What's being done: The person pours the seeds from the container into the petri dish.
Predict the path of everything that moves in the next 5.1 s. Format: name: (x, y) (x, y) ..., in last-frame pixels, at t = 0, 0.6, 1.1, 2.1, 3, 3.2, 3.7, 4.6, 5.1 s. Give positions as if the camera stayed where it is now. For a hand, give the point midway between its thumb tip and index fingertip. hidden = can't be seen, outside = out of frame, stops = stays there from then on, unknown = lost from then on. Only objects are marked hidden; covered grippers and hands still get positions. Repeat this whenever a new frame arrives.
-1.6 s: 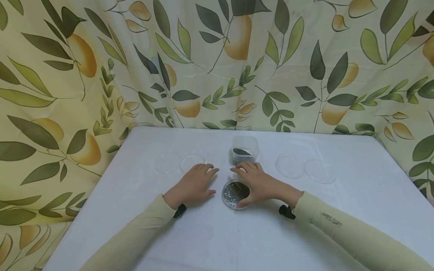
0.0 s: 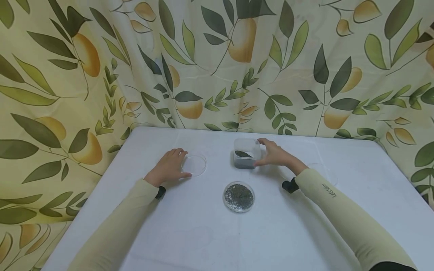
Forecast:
clear square plastic seed container: (247, 154) (247, 153) (246, 154) (239, 152) (231, 148) (228, 146) (219, 143) (211, 144) (210, 144)
right hand: (263, 152) (260, 156) (258, 155) (251, 152) (243, 146) (239, 145) (231, 142) (222, 142) (221, 143)

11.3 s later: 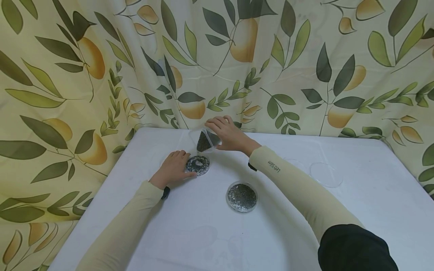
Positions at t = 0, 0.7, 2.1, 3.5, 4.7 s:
clear square plastic seed container: (205, 139) (204, 139) (206, 142) (211, 143) (239, 150)
right hand: (217, 136) (217, 135) (219, 139) (223, 138) (253, 149)

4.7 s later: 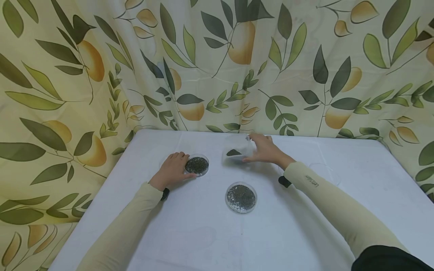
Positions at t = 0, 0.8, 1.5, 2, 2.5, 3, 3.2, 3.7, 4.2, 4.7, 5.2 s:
left hand: (200, 166) (200, 166) (200, 166) (200, 166) (200, 166) (200, 166) (200, 166) (200, 166) (200, 165) (189, 163) (177, 164)
right hand: (252, 150) (259, 152) (251, 145) (224, 149) (209, 158) (207, 163) stops

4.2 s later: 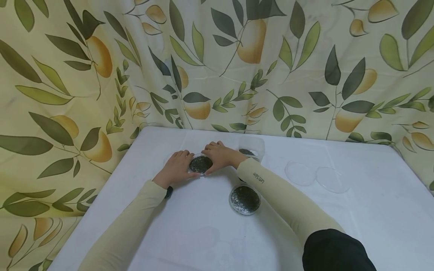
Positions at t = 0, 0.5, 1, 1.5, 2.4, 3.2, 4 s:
clear round petri dish lid: hidden hidden (177, 163) (177, 163) (177, 163) (191, 157) (202, 163)
left hand: (205, 165) (194, 163) (181, 162) (180, 165) (181, 160) (197, 157) (213, 161)
right hand: (211, 164) (211, 164) (211, 164) (211, 164) (216, 163) (220, 163) (221, 163)

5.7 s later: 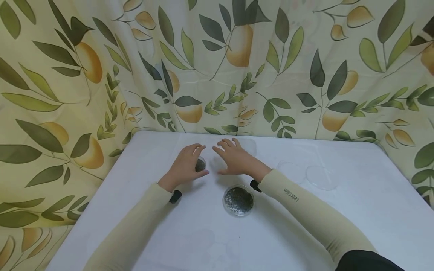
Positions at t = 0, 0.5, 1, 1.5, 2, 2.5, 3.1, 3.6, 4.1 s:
left hand: (215, 159) (230, 159) (231, 156) (234, 152) (237, 150) (239, 151) (240, 151) (242, 151) (244, 153)
right hand: (223, 160) (243, 167) (268, 169) (290, 170) (305, 172) stops

